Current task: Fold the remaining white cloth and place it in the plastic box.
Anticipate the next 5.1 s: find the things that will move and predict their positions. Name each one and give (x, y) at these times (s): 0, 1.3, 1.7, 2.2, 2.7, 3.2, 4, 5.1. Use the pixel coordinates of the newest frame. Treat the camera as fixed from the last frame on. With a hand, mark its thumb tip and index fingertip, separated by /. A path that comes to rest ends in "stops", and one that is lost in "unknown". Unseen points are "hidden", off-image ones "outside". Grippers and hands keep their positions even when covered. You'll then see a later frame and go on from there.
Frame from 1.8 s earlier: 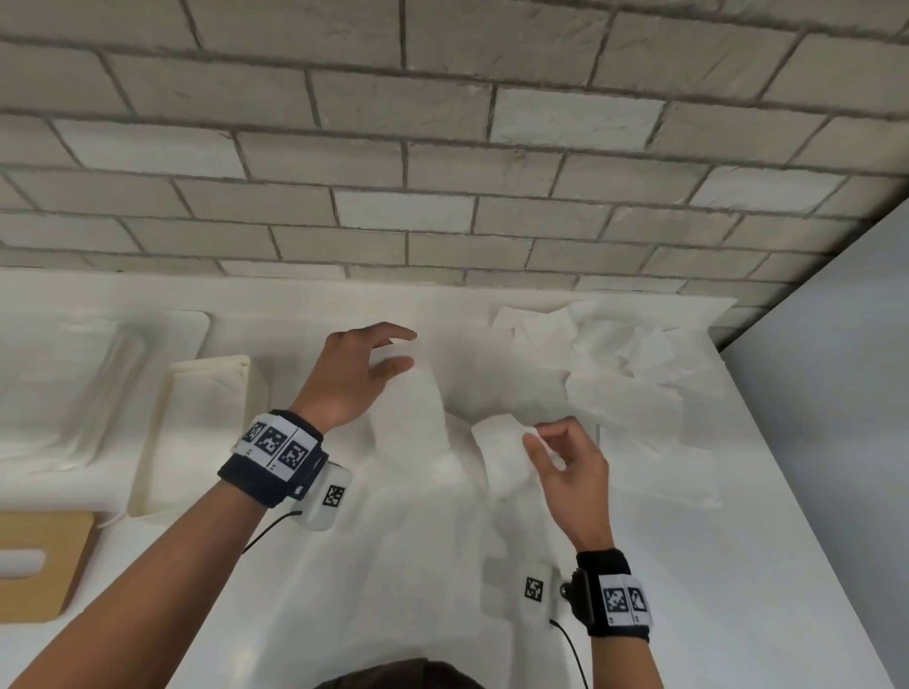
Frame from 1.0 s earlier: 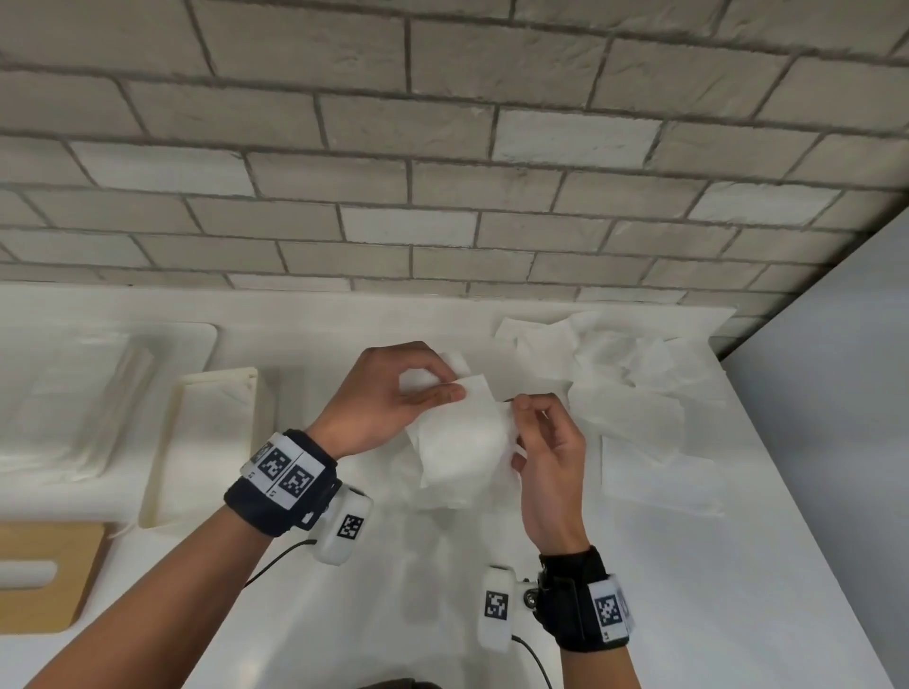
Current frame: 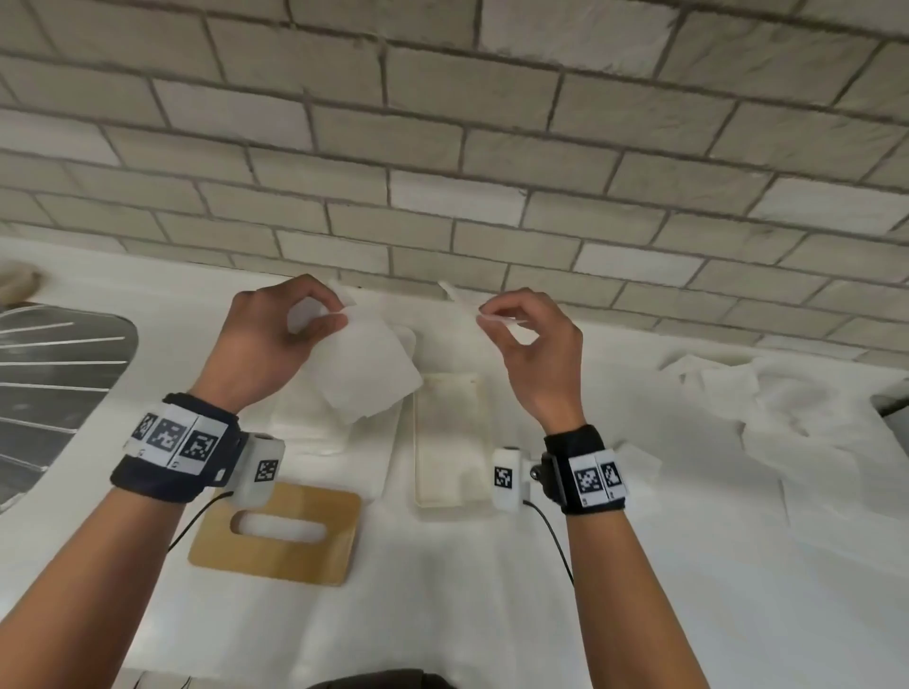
white tissue sheet: (362, 367) (425, 378) (443, 414) (448, 432) (465, 442) (465, 442) (465, 442) hidden
small folded white tissue: (641, 470) (641, 470) (641, 470) (641, 470) (641, 470) (641, 470) (609, 434) (446, 452)
left hand: (345, 315)/(335, 313) (434, 333)/(431, 331) (450, 345)/(452, 327) (451, 375)/(457, 360) (461, 385)/(468, 378) (477, 481)/(472, 414) (600, 496)/(588, 403) (452, 408)/(460, 399)
right hand: (488, 323)/(490, 319) (449, 377)/(476, 347) (476, 434)/(490, 429) (480, 441)/(469, 452) (489, 463)/(496, 445) (559, 453)/(567, 445) (605, 424)/(623, 424) (468, 458)/(471, 448)

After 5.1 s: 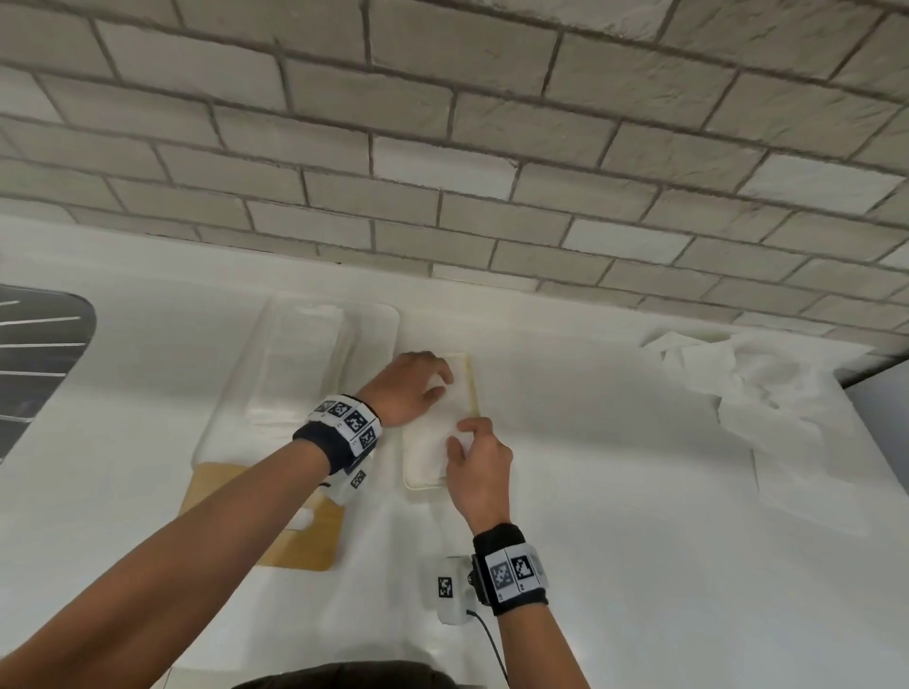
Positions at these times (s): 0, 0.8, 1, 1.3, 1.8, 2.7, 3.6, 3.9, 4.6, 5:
pile of loose white tissues: (760, 401) (760, 401) (760, 401) (760, 401) (783, 396) (710, 441) (713, 456) (768, 466) (888, 482) (888, 482)
left hand: (441, 389)/(449, 380) (423, 433)/(465, 400) (453, 414)/(479, 380) (583, 423)/(591, 411) (675, 469)/(688, 467) (688, 468)/(671, 448) (634, 420)/(649, 385) (656, 396)/(655, 394) (776, 417)/(746, 416) (777, 419)/(727, 370)
right hand: (458, 439)/(460, 429) (411, 515)/(413, 483) (446, 484)/(447, 459) (653, 483)/(649, 472) (760, 451)/(768, 425) (683, 418)/(679, 392) (760, 469)/(758, 448) (812, 441)/(817, 437) (791, 440)/(786, 414) (781, 421)/(790, 447)

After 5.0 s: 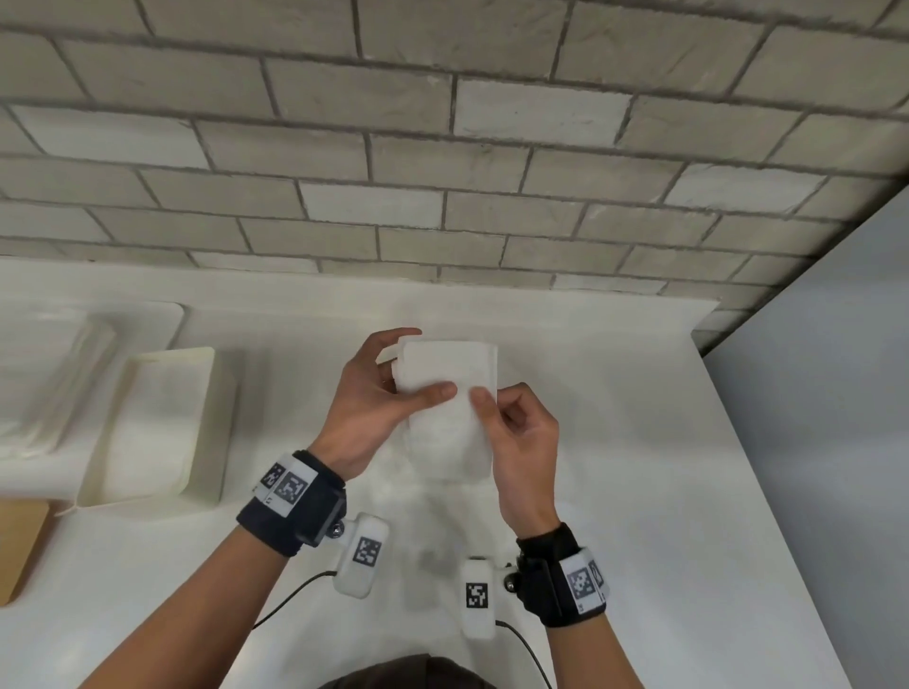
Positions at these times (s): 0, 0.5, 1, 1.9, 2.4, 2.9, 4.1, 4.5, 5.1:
bunch of folded white tissues: (446, 405) (379, 381) (416, 405) (389, 397) (392, 413) (212, 459) (151, 443) (146, 424) (146, 424)
large white tissue sheet: hidden hidden hidden hidden hidden hidden (406, 482) (406, 482) (478, 461)
left hand: (452, 390)/(420, 338) (361, 358)/(363, 350) (387, 359)/(405, 376) (371, 364)/(372, 362) (363, 355)/(377, 372) (201, 371)/(235, 360) (168, 445)/(188, 395) (308, 459)/(308, 463) (446, 468)/(420, 415)
right hand: (478, 393)/(492, 423) (482, 446)/(510, 440) (480, 404)/(497, 396) (501, 413)/(528, 410) (429, 415)/(435, 403) (255, 380)/(252, 366) (203, 442)/(204, 426) (509, 460)/(538, 449) (503, 448)/(501, 423)

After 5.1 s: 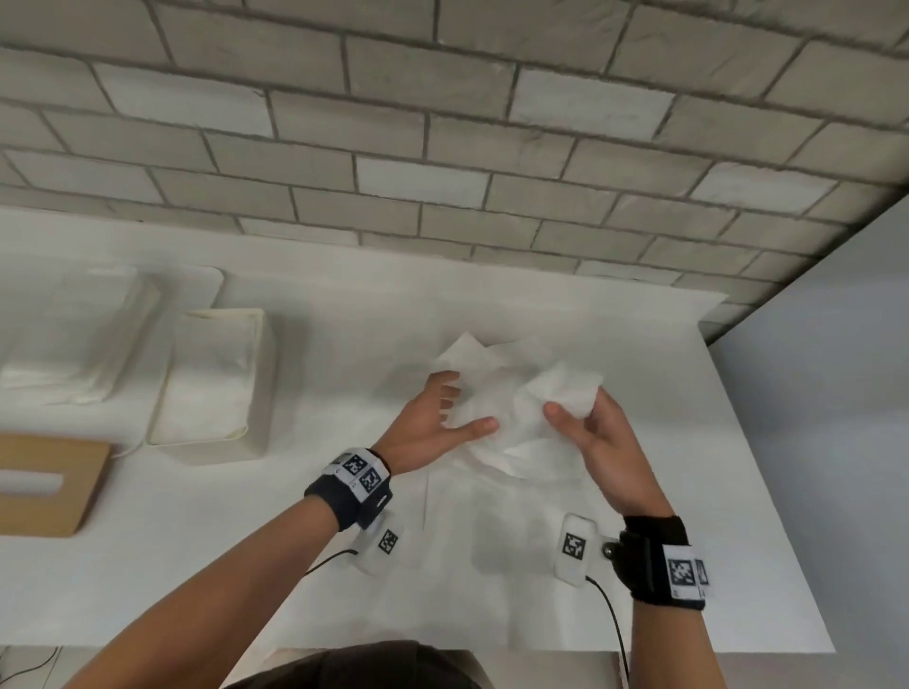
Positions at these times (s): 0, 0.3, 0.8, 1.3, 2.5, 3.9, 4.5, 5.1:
large white tissue sheet: (525, 415) (537, 397) (397, 398) (176, 394) (207, 377) stops
folded white tissue: hidden hidden hidden (410, 430) (452, 433) (376, 420) (348, 390) (249, 368)
left hand: (492, 422)/(462, 378) (487, 381)/(486, 373) (311, 328)/(342, 351) (145, 357)/(199, 317) (352, 428)/(357, 412) (383, 421)/(385, 372) (324, 345)/(358, 349) (210, 309)/(250, 315)
right hand: (550, 404)/(547, 383) (579, 395)/(578, 363) (483, 406)/(453, 390) (228, 419)/(211, 412) (473, 447)/(501, 417) (390, 440)/(426, 377) (408, 369)/(415, 375) (317, 330)/(311, 343)

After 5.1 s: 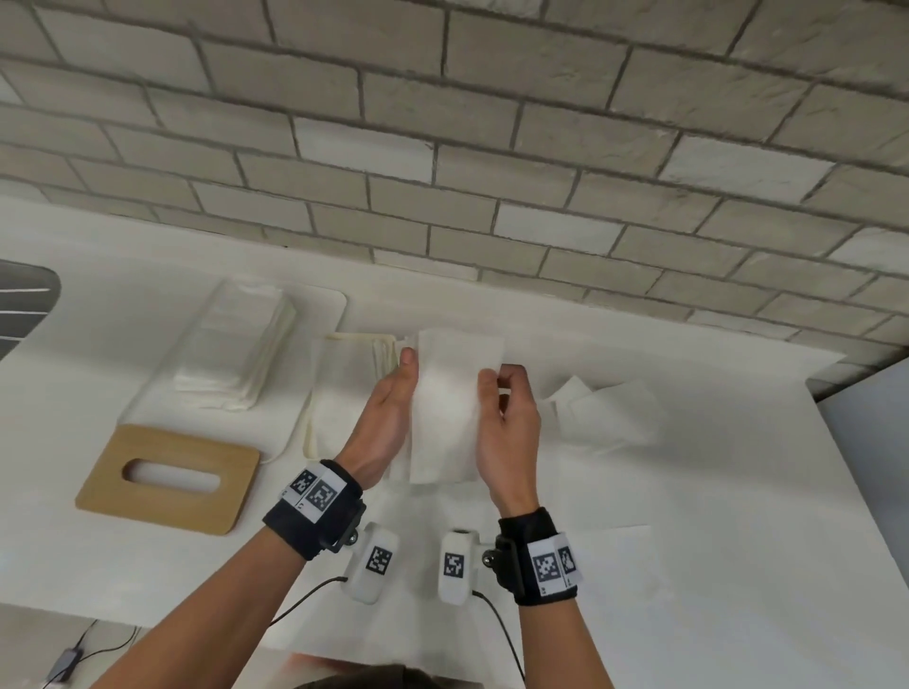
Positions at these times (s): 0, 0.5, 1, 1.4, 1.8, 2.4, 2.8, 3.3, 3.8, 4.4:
folded white tissue: (450, 405) (335, 377) (337, 366) (339, 384) (340, 389) (348, 387) (351, 396) stops
flat white tissue: (604, 565) (604, 565) (604, 565) (604, 565) (604, 565) (604, 565) (604, 565) (604, 565) (578, 570) (551, 490)
left hand: (409, 345)/(427, 351) (352, 330)/(356, 324) (337, 319)/(352, 327) (320, 325)/(320, 309) (323, 361)/(322, 340) (348, 378)/(378, 364) (352, 376)/(385, 375) (344, 379)/(392, 361) (506, 489)/(511, 484) (554, 470)/(522, 433)
right hand: (491, 370)/(483, 381) (367, 377)/(369, 376) (360, 381)/(385, 348) (365, 413)/(355, 396) (360, 408)/(360, 387) (331, 411)/(336, 388) (351, 444)/(317, 413) (378, 427)/(354, 418) (587, 578)/(581, 523) (570, 472)/(569, 463)

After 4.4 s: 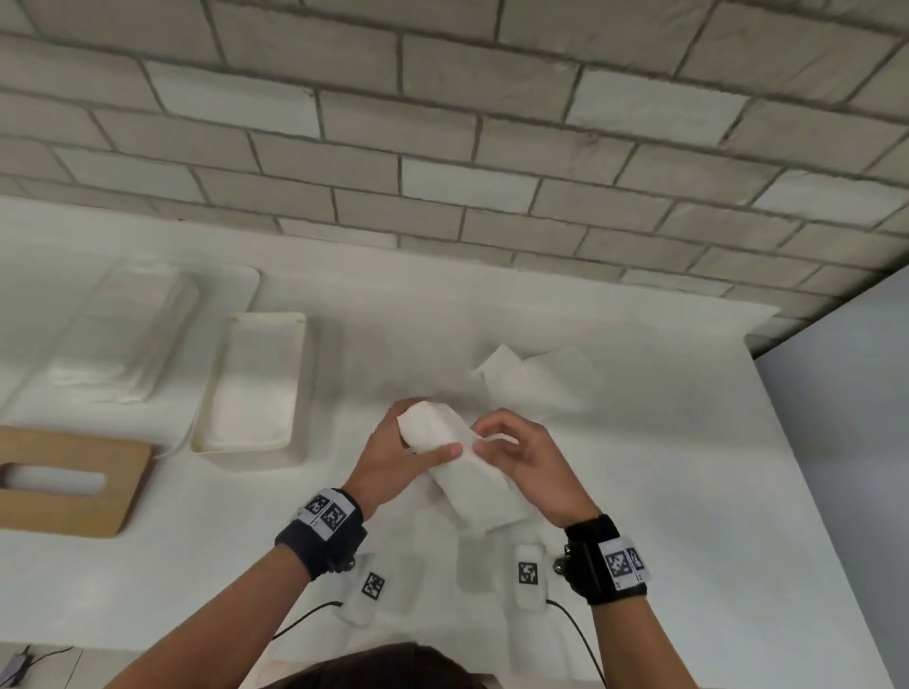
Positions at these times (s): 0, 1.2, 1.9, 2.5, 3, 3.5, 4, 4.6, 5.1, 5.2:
flat white tissue: (462, 466) (445, 392) (403, 388) (190, 369) (165, 350) (190, 404) (215, 347) (215, 347) hidden hidden
creased white tissue: (540, 379) (493, 385) (478, 389) (302, 373) (258, 353) (253, 398) hidden hidden hidden hidden
small flat white tissue: hidden hidden hidden (496, 383) (496, 383) (496, 383) (495, 378) (310, 370) (234, 380) (234, 384)
left hand: (460, 445)/(433, 407) (438, 350)/(462, 366) (388, 347)/(416, 353) (228, 311)/(292, 329) (219, 299)/(243, 296) (260, 377)/(276, 338) (299, 388)/(299, 345) (334, 372)/(322, 335) (228, 325)/(228, 311) (232, 331)/(236, 314)
right hand: (474, 446)/(474, 437) (507, 377)/(503, 371) (500, 384)/(497, 385) (299, 350)/(302, 330) (272, 367)/(290, 349) (272, 393)/(272, 380) (485, 410)/(488, 402) (359, 326)/(370, 312) (272, 392)/(272, 381) (266, 397)/(268, 386)

